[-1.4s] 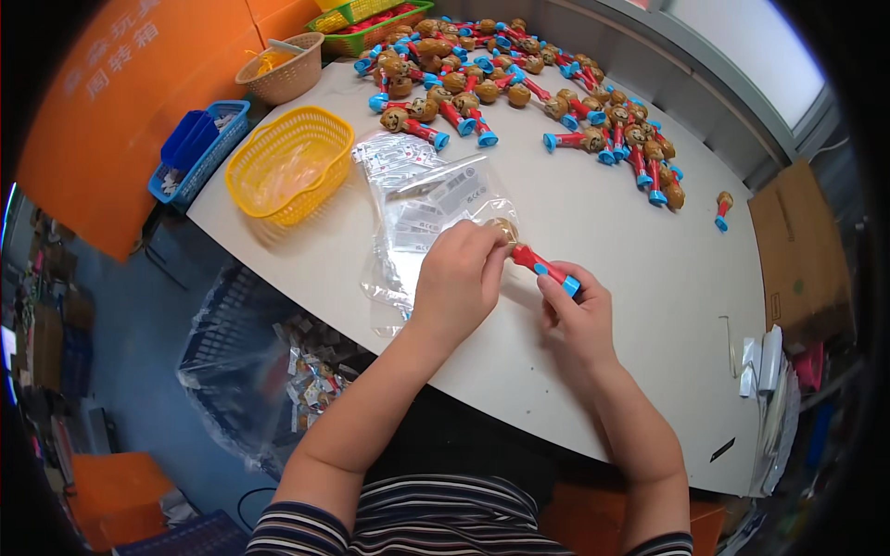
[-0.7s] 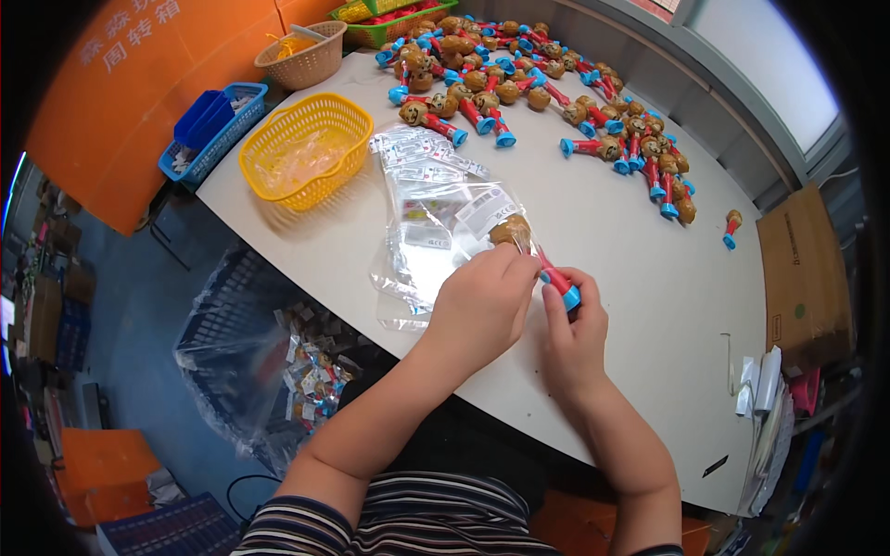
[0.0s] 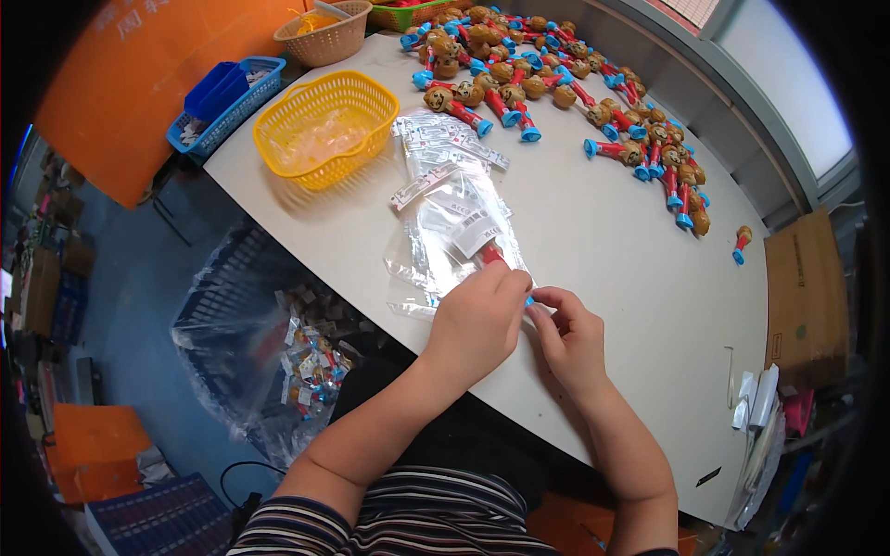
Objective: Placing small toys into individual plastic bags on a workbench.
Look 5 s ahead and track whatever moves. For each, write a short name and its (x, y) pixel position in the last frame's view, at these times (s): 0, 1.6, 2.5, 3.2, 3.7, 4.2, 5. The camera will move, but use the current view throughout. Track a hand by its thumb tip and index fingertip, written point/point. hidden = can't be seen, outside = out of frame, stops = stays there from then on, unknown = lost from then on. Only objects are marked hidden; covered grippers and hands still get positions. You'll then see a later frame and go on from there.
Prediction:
red and blue toy with brown head: (494, 256) (498, 264) (501, 263) (485, 233) (523, 257) (493, 240) (450, 241)
clear plastic bag with label: (466, 229) (483, 249) (498, 260) (489, 235) (518, 247) (493, 243) (456, 238)
left hand: (521, 297)/(521, 287) (519, 280)/(516, 244) (462, 196)/(434, 176) (439, 179)/(464, 180) (491, 193)/(499, 189) (492, 208)/(491, 190) (496, 319)/(501, 304)
right hand: (529, 313)/(532, 294) (519, 314)/(535, 281) (523, 312)/(540, 280) (555, 300)/(566, 290) (550, 303)/(564, 282) (536, 312)/(544, 293) (522, 312)/(522, 294)

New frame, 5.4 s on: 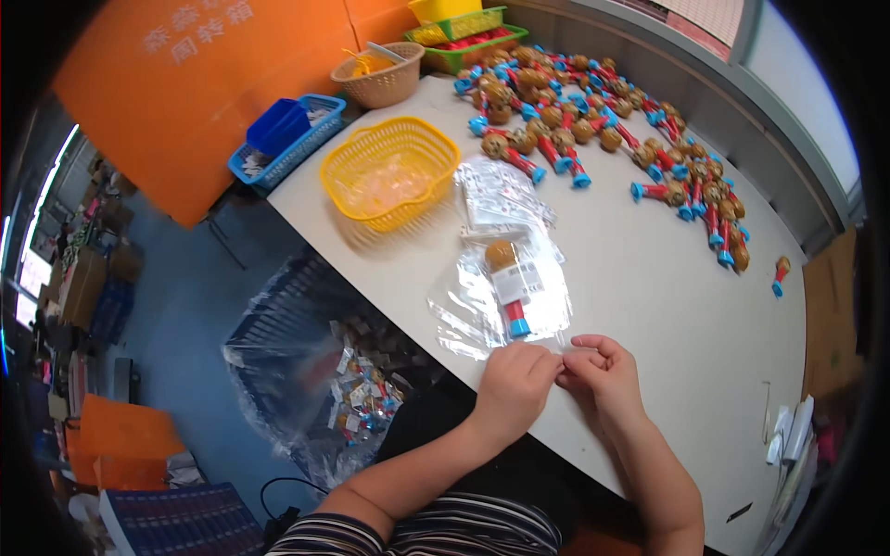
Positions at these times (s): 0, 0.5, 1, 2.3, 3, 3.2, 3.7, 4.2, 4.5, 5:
red and blue toy with brown head: (509, 291) (512, 288) (514, 286) (485, 285) (502, 285) stops
clear plastic bag with label: (515, 288) (516, 284) (517, 283) (491, 282) (505, 280) stops
left hand: (559, 372)/(559, 362) (559, 370)/(558, 365) (562, 370)/(562, 358) (537, 360)/(535, 358) (546, 364)/(549, 353) (547, 365)/(548, 358) stops
right hand: (570, 355)/(572, 341) (569, 352)/(578, 345) (570, 351)/(579, 348) (550, 346)/(554, 344) (558, 349)/(563, 350) (558, 351)/(562, 352) unknown

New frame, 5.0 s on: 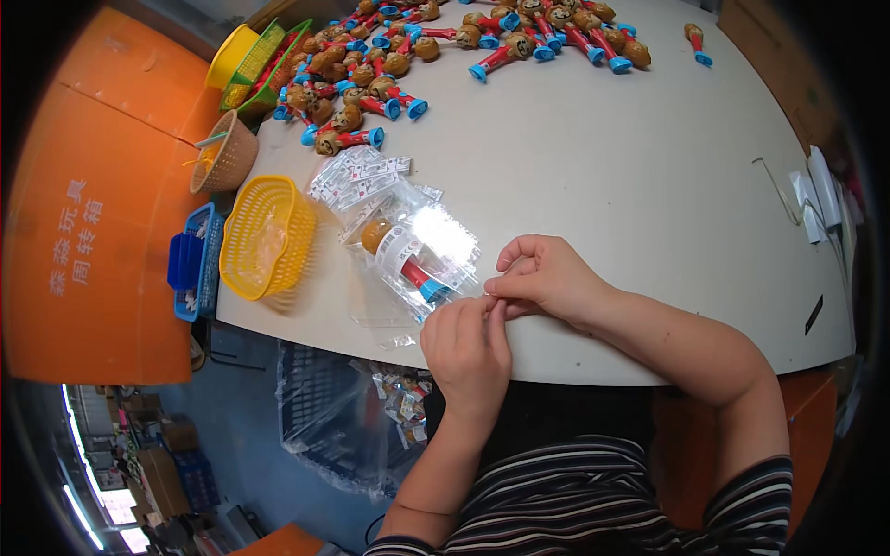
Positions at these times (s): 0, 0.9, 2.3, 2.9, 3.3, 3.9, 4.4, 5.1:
red and blue toy with brown head: (403, 261) (405, 265) (406, 258) (408, 256) (408, 256) (414, 252) (427, 256) (431, 262)
clear plastic bag with label: (402, 254) (403, 257) (410, 252) (411, 249) (411, 249) (415, 245) (428, 251) (428, 256)
left hand: (495, 306)/(488, 302) (496, 307)/(488, 304) (239, 238)/(242, 238) (247, 246)/(247, 235) (287, 279)/(273, 258) (443, 335)/(443, 324) (443, 342)/(438, 336) (435, 322)/(430, 325)
right hand: (490, 284)/(499, 273) (489, 286)/(501, 278) (503, 280)/(520, 268) (503, 280)/(518, 272) (507, 276)/(516, 269) (505, 294)/(487, 289) (509, 309)/(504, 309) (487, 277)/(504, 275)

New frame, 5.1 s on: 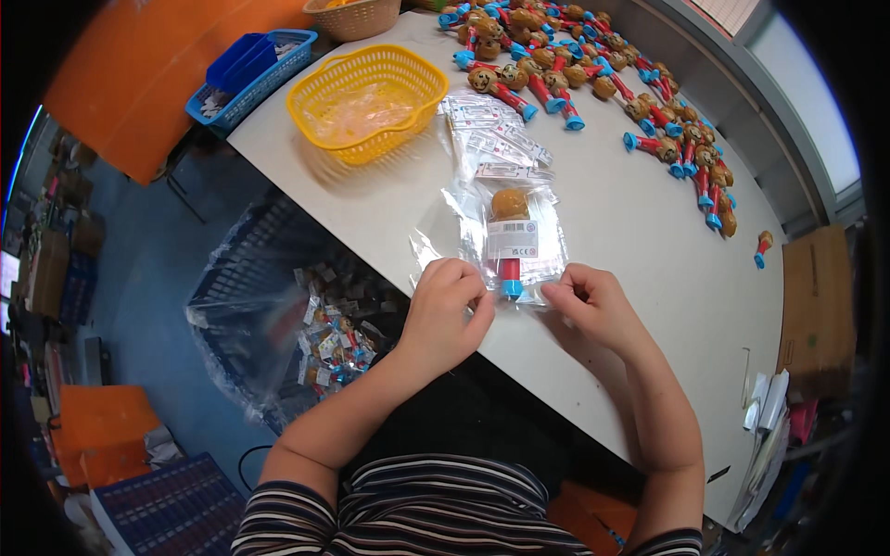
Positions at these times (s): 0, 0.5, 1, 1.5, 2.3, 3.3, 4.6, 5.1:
red and blue toy with brown head: (510, 245) (507, 239) (512, 252) (515, 225) (361, 108) (348, 57) (211, 194) hidden
clear plastic bag with label: (512, 239) (510, 230) (516, 242) (518, 217) (364, 100) (350, 48) (208, 188) hidden
left hand: (487, 298)/(480, 297) (491, 291)/(480, 301) (512, 276)/(479, 242) (528, 273)/(481, 193) (480, 274)/(475, 251) (328, 55)/(321, 58) (209, 224)/(210, 214) (471, 288)/(470, 258)
right hand: (548, 291)/(559, 299) (540, 288)/(543, 276) (546, 291)/(540, 276) (550, 299)/(552, 308) (538, 298)/(541, 305) (539, 286)/(541, 294) (466, 244)/(472, 207) (541, 282)/(528, 256)

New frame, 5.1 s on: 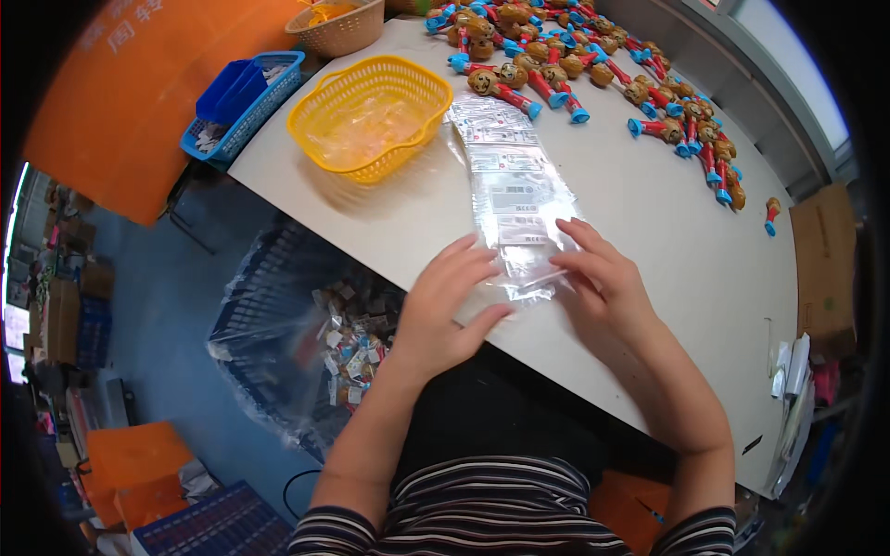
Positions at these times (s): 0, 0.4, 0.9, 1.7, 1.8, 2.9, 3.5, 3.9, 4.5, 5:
red and blue toy with brown head: (567, 96) (567, 96) (567, 96) (567, 96) (567, 96) (608, 252) (623, 242) (609, 273) (565, 257) (543, 264)
clear plastic bag with label: (520, 222) (531, 211) (541, 216) (504, 198) (498, 200) (535, 184) (564, 176) (520, 236) (539, 237) (529, 242)
left hand: (502, 297)/(498, 268) (537, 247)/(537, 233) (584, 293)/(585, 267) (540, 259)/(540, 251) (540, 261)/(541, 253) (573, 245)/(582, 236) (584, 250)/(598, 243) (588, 270)/(603, 265) (597, 306)/(611, 302) (595, 314)/(603, 311)
right hand: (568, 282)/(553, 258) (586, 235)/(574, 244) (590, 245)/(576, 265) (577, 130)/(588, 145) (574, 122)/(589, 134) (615, 283)/(612, 257) (628, 271)/(617, 255) (610, 295)/(615, 262) (611, 300)/(613, 292) (594, 311)/(606, 298)

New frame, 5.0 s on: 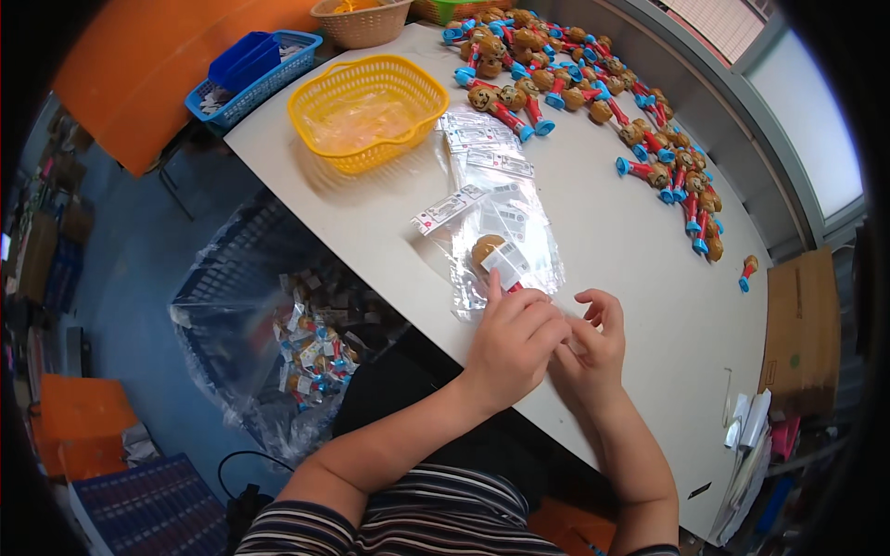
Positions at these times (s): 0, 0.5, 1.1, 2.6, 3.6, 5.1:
red and blue toy with brown head: (508, 278) (554, 265) (533, 266) (528, 261) (527, 262) (538, 259)
clear plastic bag with label: (498, 257) (552, 265) (533, 260) (531, 250) (531, 251) (537, 253)
left hand: (553, 337)/(561, 335) (553, 355)/(564, 352) (527, 342)/(533, 337) (535, 347)/(545, 337) (536, 347)/(544, 338) (498, 329)/(524, 311)
right hand: (552, 336)/(566, 324) (554, 328)/(574, 289) (558, 335)/(554, 338) (545, 322)/(527, 332) (548, 325)/(535, 336) (583, 328)/(582, 291)

